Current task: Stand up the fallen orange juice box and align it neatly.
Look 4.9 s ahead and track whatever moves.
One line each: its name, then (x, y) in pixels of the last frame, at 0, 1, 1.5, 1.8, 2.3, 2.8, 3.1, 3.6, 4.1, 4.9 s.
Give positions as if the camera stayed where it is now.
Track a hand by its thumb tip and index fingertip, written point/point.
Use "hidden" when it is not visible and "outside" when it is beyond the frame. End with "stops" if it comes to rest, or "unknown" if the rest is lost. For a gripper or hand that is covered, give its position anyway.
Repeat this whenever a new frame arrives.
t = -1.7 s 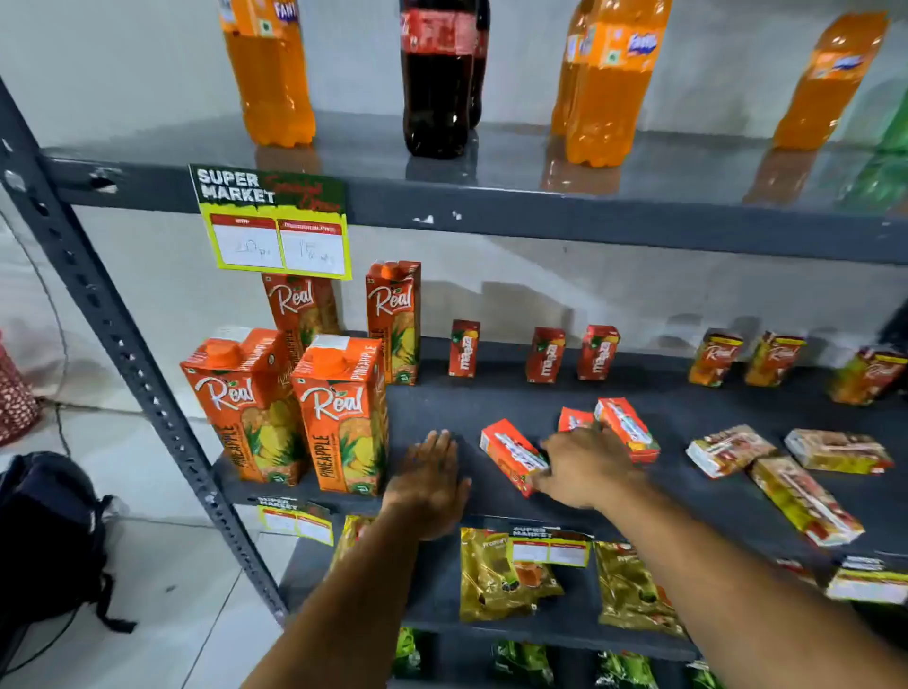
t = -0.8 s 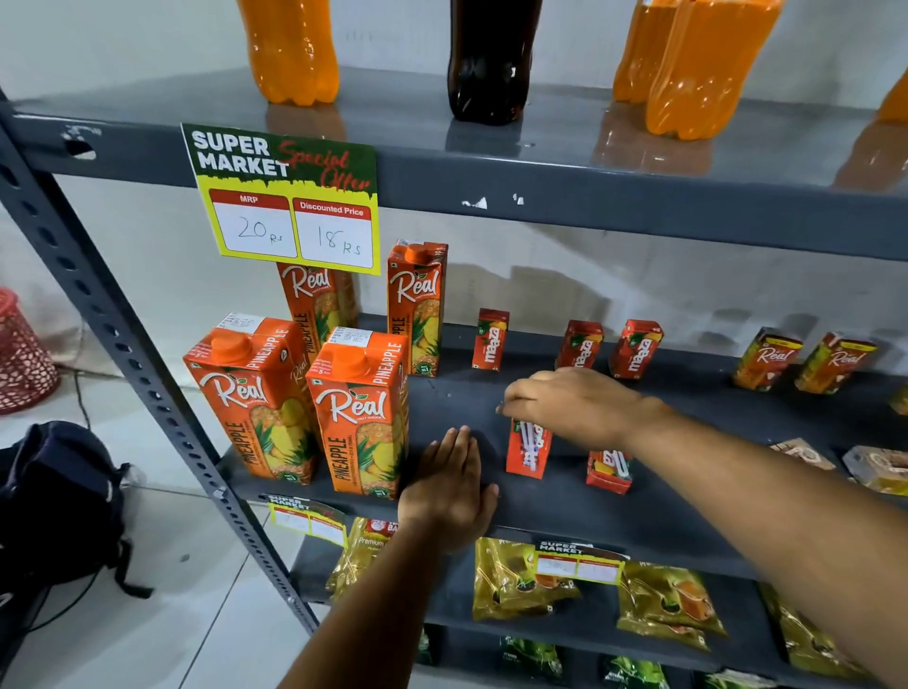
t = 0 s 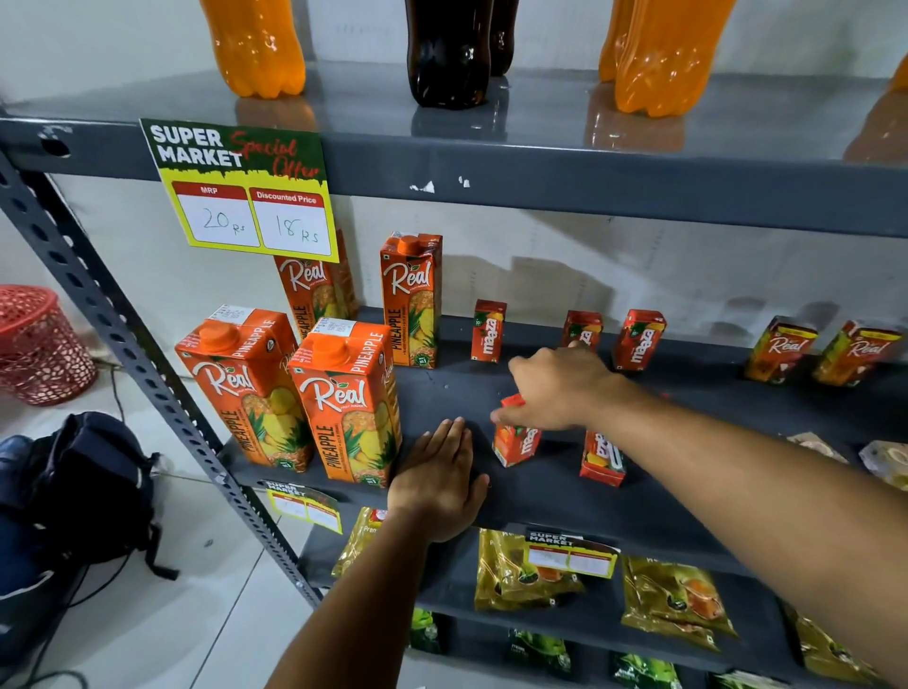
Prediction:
small orange Maaza juice box: (603, 455) (603, 430) (598, 437) (596, 437) stops
small orange Maaza juice box: (674, 443) (674, 443) (674, 443) (674, 443) (674, 443) (667, 426) (673, 416) (674, 440) (672, 439) (659, 435)
small brown Real juice box: (887, 462) (887, 462) (887, 462) (887, 462) (887, 462) (887, 462) (887, 462) (887, 462) outside outside
left hand: (486, 469)/(467, 420) (487, 470)/(466, 420) (486, 469)/(467, 421) (488, 473)/(468, 422) (486, 469)/(467, 421) (486, 470)/(466, 422) (488, 473)/(467, 422) (487, 472)/(466, 421) (487, 471)/(467, 422) (743, 578)/(722, 532)
right hand: (491, 413)/(529, 392) (614, 464)/(618, 421) (620, 417)/(565, 395) (622, 415)/(566, 396) (556, 406)/(597, 375) (645, 452)/(687, 467) (692, 447)/(696, 405) (697, 424)/(642, 403) (688, 435)/(650, 391) outside

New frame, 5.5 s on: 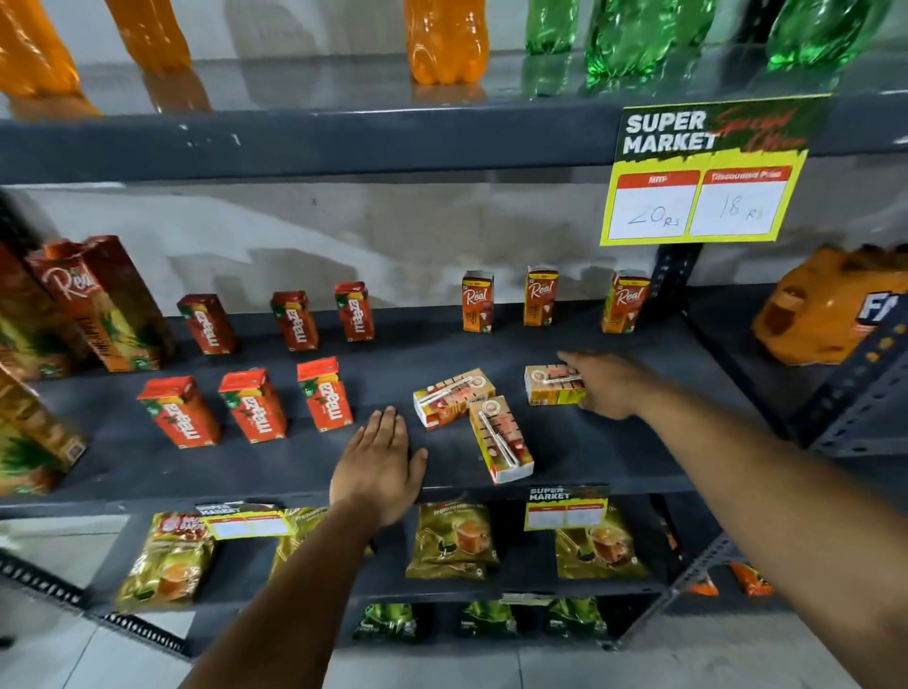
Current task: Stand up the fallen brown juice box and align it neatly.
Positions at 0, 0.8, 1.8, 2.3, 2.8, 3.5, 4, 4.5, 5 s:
small brown Real juice box: (556, 384) (603, 367) (609, 360) stops
small brown Real juice box: (501, 439) (501, 439) (501, 439) (516, 430) (534, 379) (516, 378) (448, 363) stops
right hand: (581, 400)/(563, 345) (619, 349)/(584, 341) (497, 416)/(529, 393) (528, 461)/(541, 449) (567, 358)/(544, 354) (540, 374)/(547, 341) (474, 374)/(460, 336) (473, 405)/(453, 381) (463, 385)/(443, 360)

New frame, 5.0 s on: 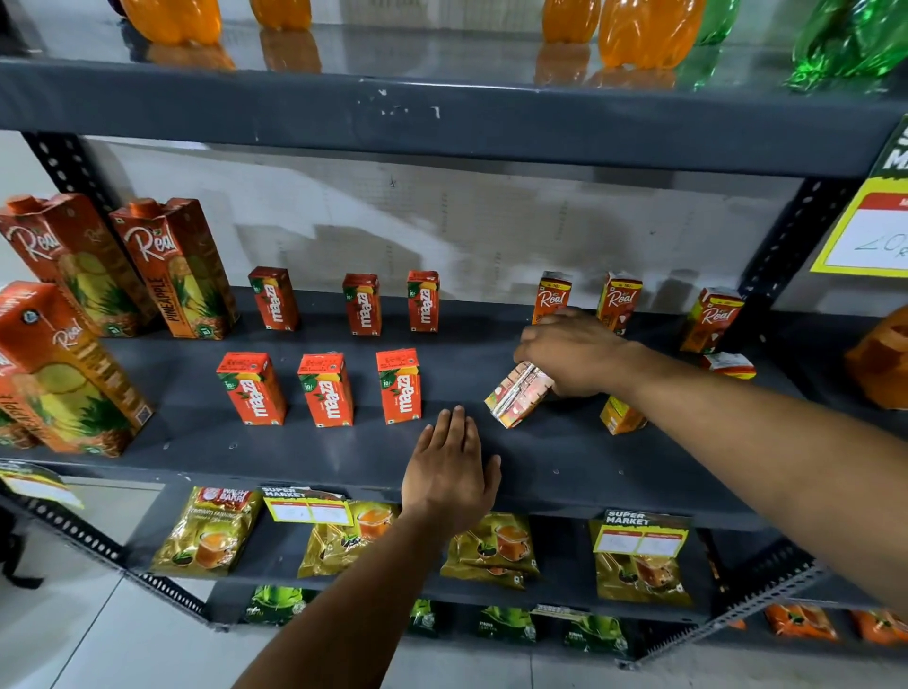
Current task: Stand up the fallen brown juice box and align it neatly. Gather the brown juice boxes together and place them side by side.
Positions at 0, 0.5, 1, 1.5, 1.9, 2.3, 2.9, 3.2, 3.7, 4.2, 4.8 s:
small brown Real juice box: (726, 368) (726, 368) (726, 368) (726, 368) (726, 368) (726, 368) (726, 368) (726, 368) (709, 390) (676, 394) (724, 452)
small brown Real juice box: (623, 411) (623, 411) (623, 411) (623, 411) (623, 411) (623, 411) (623, 411) (623, 411) (623, 411) (701, 349) (750, 439)
small brown Real juice box: (519, 393) (495, 362) (544, 381) (549, 392) (543, 396) (540, 407) (550, 399) (550, 399) (568, 395) (592, 393) (625, 442)
left hand: (495, 451)/(466, 410) (496, 451)/(468, 409) (495, 450)/(468, 411) (495, 451)/(467, 409) (495, 451)/(468, 410) (495, 451)/(467, 411) (498, 452)/(470, 411) (516, 449)/(474, 400) (581, 439)/(565, 403) (607, 435)/(592, 392) (650, 491)/(625, 439)
right hand: (545, 393)/(524, 364) (495, 395)/(517, 373) (518, 406)/(566, 407) (522, 421)/(590, 382) (524, 374)/(560, 366) (566, 390)/(535, 370) (596, 351)/(547, 334) (750, 363)/(747, 286) (691, 423)/(687, 390) (648, 435)/(643, 390) (678, 495)/(678, 448)

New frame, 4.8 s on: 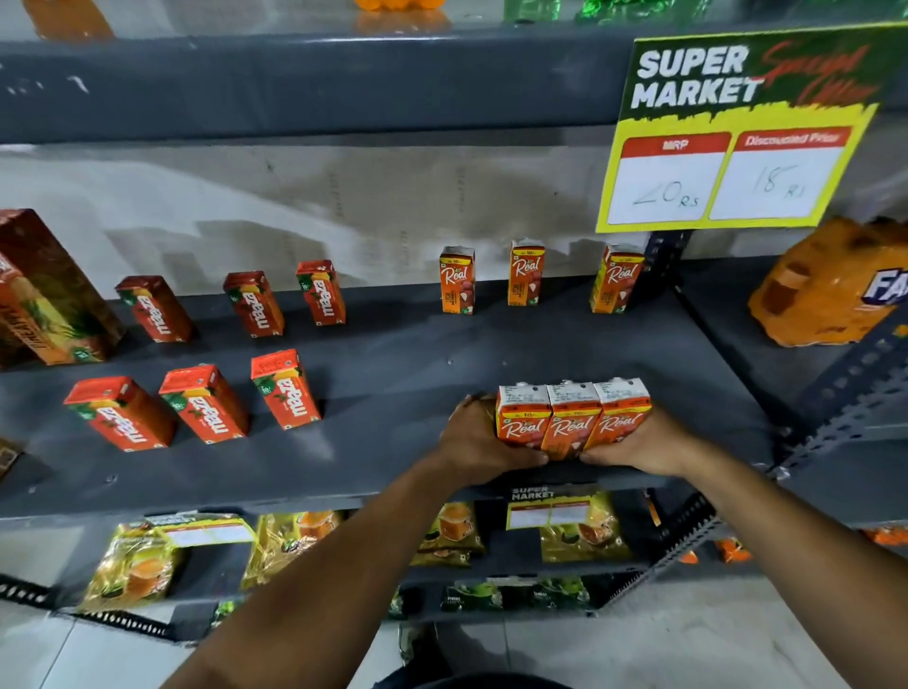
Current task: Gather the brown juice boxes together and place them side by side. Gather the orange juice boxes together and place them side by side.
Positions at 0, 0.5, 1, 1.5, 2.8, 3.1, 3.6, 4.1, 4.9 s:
small orange Maaza juice box: (121, 413) (121, 413) (121, 413) (121, 413) (121, 413) (130, 413) (176, 411) (156, 440) (128, 449)
small orange Maaza juice box: (204, 402) (204, 402) (204, 402) (204, 402) (204, 402) (204, 402) (198, 408) (179, 440) (151, 451)
small orange Maaza juice box: (285, 388) (285, 388) (285, 388) (285, 388) (285, 388) (289, 387) (234, 405) (217, 437) (191, 446)
left hand: (549, 464)/(529, 414) (553, 472)/(531, 425) (552, 470)/(529, 422) (550, 495)/(516, 404) (21, 456)/outside (140, 449)/(132, 386) (182, 445)/(181, 405) (153, 491)/(145, 439) (125, 486)/(132, 400)
right hand: (581, 463)/(578, 417) (583, 473)/(583, 423) (583, 473)/(581, 428) (599, 490)/(607, 382) (326, 459)/(322, 404) (286, 422)/(295, 355) (231, 454)/(231, 401) (209, 492)/(226, 440) (181, 503)/(222, 393)

